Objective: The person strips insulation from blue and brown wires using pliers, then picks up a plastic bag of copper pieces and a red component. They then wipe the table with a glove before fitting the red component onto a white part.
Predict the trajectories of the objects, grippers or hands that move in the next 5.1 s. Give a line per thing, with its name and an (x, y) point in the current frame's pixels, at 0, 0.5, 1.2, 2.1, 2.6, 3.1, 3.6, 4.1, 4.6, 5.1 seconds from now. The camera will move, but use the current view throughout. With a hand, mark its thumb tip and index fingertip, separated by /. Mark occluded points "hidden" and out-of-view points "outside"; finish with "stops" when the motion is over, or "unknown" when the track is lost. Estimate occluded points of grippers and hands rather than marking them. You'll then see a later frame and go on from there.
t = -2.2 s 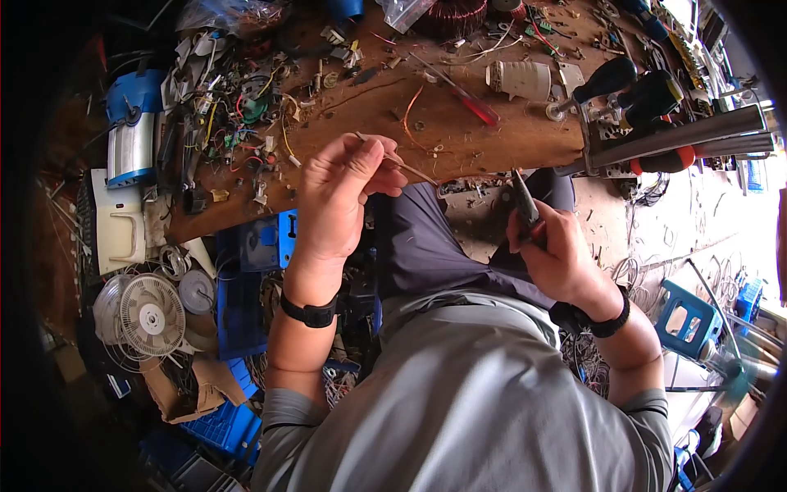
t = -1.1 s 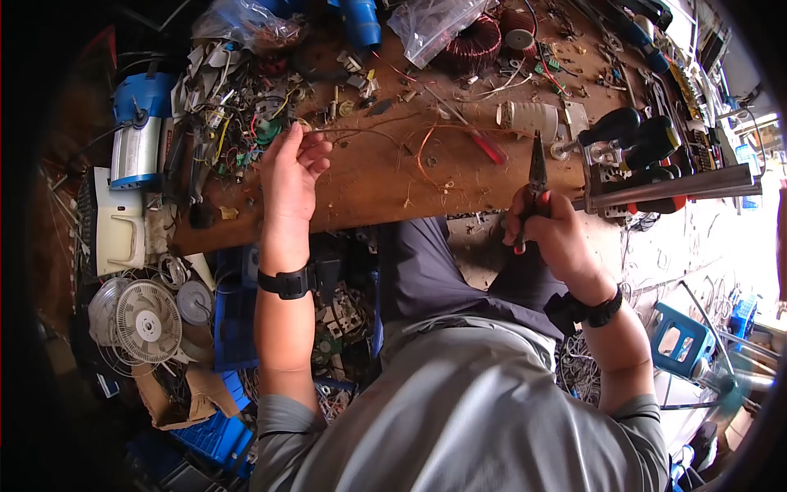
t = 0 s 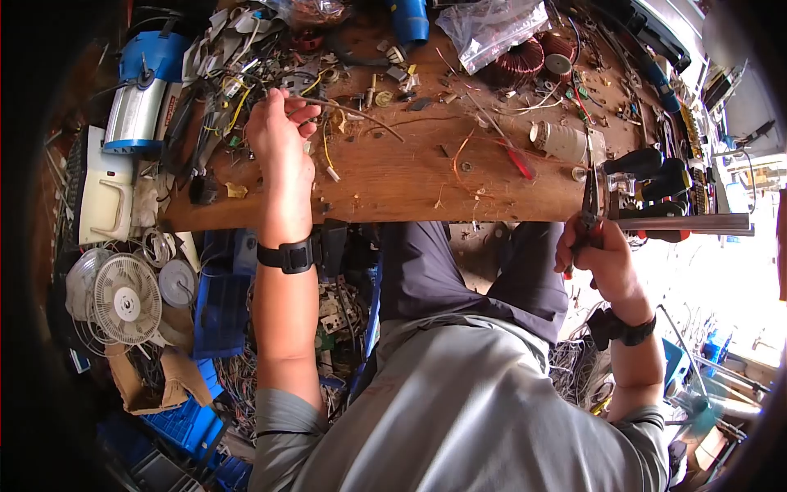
needle-nose pliers with grey and red handles: (588, 219) (585, 232) (554, 210) (521, 226) (511, 195) (470, 194) (477, 178) (500, 127) (578, 252) (594, 324)
brown insulated wire: (349, 109) (304, 101) (258, 158) (324, 144) (360, 138) (374, 156) (385, 160) (334, 150) hidden hidden
left hand: (273, 90)/(288, 93) (224, 95)/(237, 94) (165, 152)/(187, 145) unknown
right hand: (580, 264)/(571, 240) (583, 272)/(573, 256) (556, 244)/(545, 231) (502, 267)/(480, 238) (474, 225)/(488, 213) (439, 217)/(447, 209) (434, 200)/(449, 193) (468, 160)/(480, 157) (542, 274)/(558, 260) (589, 330)/(593, 333)

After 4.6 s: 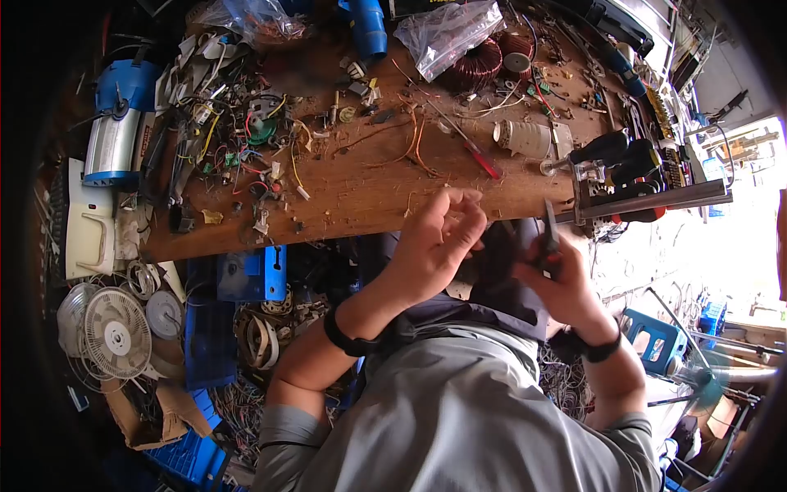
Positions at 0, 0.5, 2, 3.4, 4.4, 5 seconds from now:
needle-nose pliers with grey and red handles: (550, 244) (581, 315) (573, 303) (506, 148) (458, 157) (489, 99)
bunch of bare copper strands: (414, 141) (414, 141) (462, 155) (461, 158) (428, 146) (432, 137)
left hand: (481, 216)/(478, 208) (406, 161)/(396, 151) (452, 135)/(452, 127) (430, 158)/(432, 148) (439, 158)/(443, 155) (437, 152)/(437, 158)
right hand: (516, 270)/(530, 254) (577, 321)/(582, 323) (566, 310)/(571, 310) (488, 179)/(489, 153) (451, 173)/(459, 160) (446, 141)/(465, 126)

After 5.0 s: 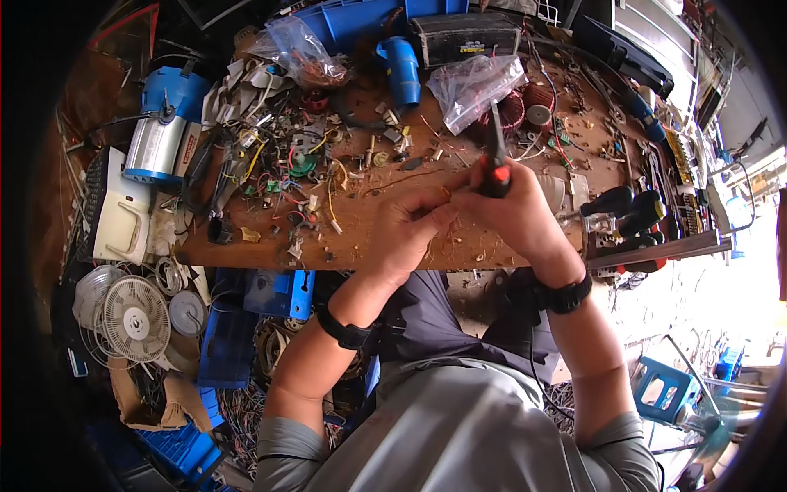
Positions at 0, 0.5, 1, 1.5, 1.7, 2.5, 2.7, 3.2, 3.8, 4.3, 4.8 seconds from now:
needle-nose pliers with grey and red handles: (497, 162) (499, 169) (486, 211) (478, 227) (471, 220) (421, 193) (398, 173) (325, 64) (422, 58) (565, 177) (572, 190)
bunch of bare copper strands: (448, 193) (452, 195) (445, 212) (452, 214) (452, 206) (374, 189) (353, 170) (300, 117) (374, 101) (479, 189) (499, 217)
clear plastic bag of copper pieces: (305, 57) (305, 57) (305, 57) (305, 57) (305, 57) (305, 57) (305, 57) (305, 57) (307, 52) (350, 157) (396, 169)
left hand: (451, 206)/(452, 211) (443, 209)/(439, 210) (447, 235)/(438, 234) (451, 236)/(443, 239) (447, 226)/(442, 226) (368, 196)/(359, 191) (336, 185)/(332, 175) (294, 130)/(292, 120) (269, 32)/(274, 33) (342, 98)/(345, 89) (397, 114)/(399, 86)
right hand: (458, 198)/(476, 186) (470, 198)/(471, 185) (499, 221)/(495, 199) (482, 241)/(500, 225) (480, 233)/(497, 222) (433, 214)/(441, 197) (422, 185)/(428, 164) (300, 107)/(308, 98) (394, 89)/(398, 89) (530, 182)/(532, 187) (539, 211)/(536, 208)

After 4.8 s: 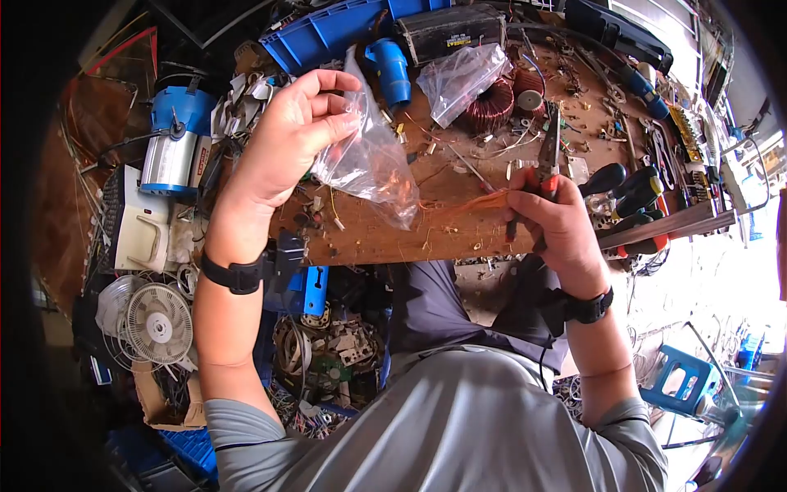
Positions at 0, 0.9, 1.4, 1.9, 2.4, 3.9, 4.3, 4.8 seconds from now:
needle-nose pliers with grey and red handles: (546, 170) (474, 125) (531, 152) (455, 65) (457, 88) (528, 287) (487, 265) (438, 271)
bunch of bare copper strands: (473, 203) (412, 179) (456, 194) (417, 133) hidden hidden hidden hidden
clear plastic bag of copper pieces: (371, 166) (414, 187) (427, 164) (413, 162) (412, 162) (299, 56) stops
left hand: (358, 117)/(360, 91) (416, 151)/(419, 159) (394, 137)/(390, 146) (371, 135)/(365, 143) (380, 177)/(365, 153) (511, 242)/(521, 258) (471, 205)/(486, 220) (412, 235)/(433, 237)
right hand: (513, 193)/(511, 191) (451, 157)/(455, 160) (492, 186)/(494, 186) (440, 109)/(453, 103) (443, 113)/(446, 95) (532, 326)/(540, 276) (703, 171)/(701, 163) (669, 103)/(672, 98)

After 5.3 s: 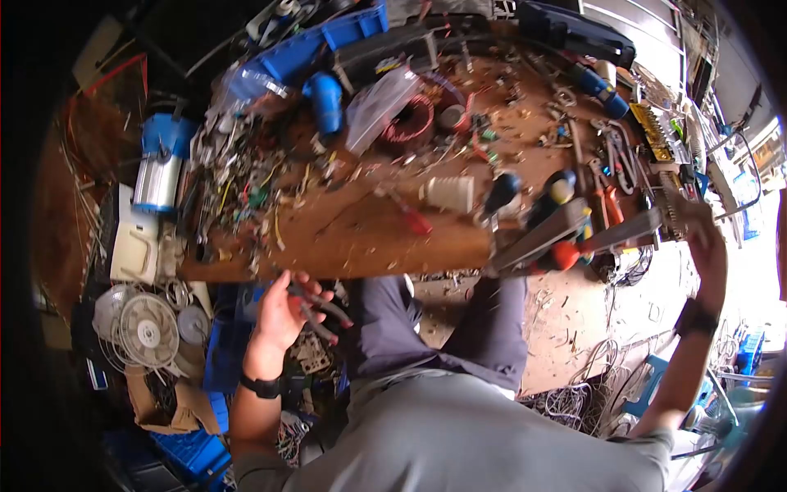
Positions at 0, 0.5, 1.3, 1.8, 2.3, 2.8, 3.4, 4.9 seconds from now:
needle-nose pliers with grey and red handles: (315, 307) (269, 311) (299, 290) (298, 294) (313, 283) (299, 281) (292, 288) (336, 289)
off-white work glove: (674, 212) (358, 248) (403, 252) (401, 249) (398, 247) (363, 231) (321, 214) (370, 251)
left hand: (282, 270)/(303, 278) (255, 274)/(267, 289) (294, 259)/(306, 276) (293, 262)/(304, 279) (305, 250)/(318, 266) (290, 252)/(302, 267) (279, 259)/(294, 270) (326, 256)/(349, 259)
right hand: (698, 227)/(696, 216) (349, 307)/(338, 284) (421, 273)/(413, 247) (559, 386)/(561, 383) (419, 268)/(405, 244) (533, 348)/(532, 344) (411, 214)/(407, 203) (395, 276)/(389, 250)

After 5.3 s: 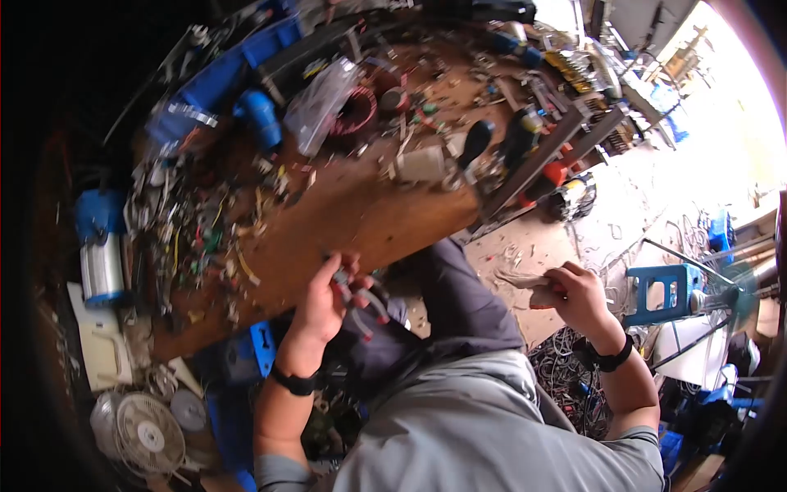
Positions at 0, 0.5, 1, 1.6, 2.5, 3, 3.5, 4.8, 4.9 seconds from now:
needle-nose pliers with grey and red handles: (350, 293) (335, 247) hidden hidden (310, 204) (313, 289) (366, 311) hidden hidden
off-white work glove: (534, 285) (588, 81) (542, 59) (542, 59) hidden hidden hidden hidden hidden
red-handled screwdriver: hidden hidden hidden (623, 209) (543, 199) (505, 218) (505, 218) hidden hidden
left hand: (333, 254)/(352, 260) (356, 247)/(350, 244) (365, 219)/(349, 220) (318, 161)/(312, 160) (319, 197)/(314, 190) (307, 261)/(331, 266) (343, 342)/(347, 318) (193, 297)/(196, 290) (184, 302)/(189, 299)
right hand: (552, 294)/(548, 279) (594, 86)/(595, 86) (618, 128)/(611, 122) (646, 218)/(641, 191) (552, 206)/(562, 181) (555, 225)/(564, 211) (391, 339)/(389, 308) (178, 210)/(179, 193) (186, 196)/(186, 180)

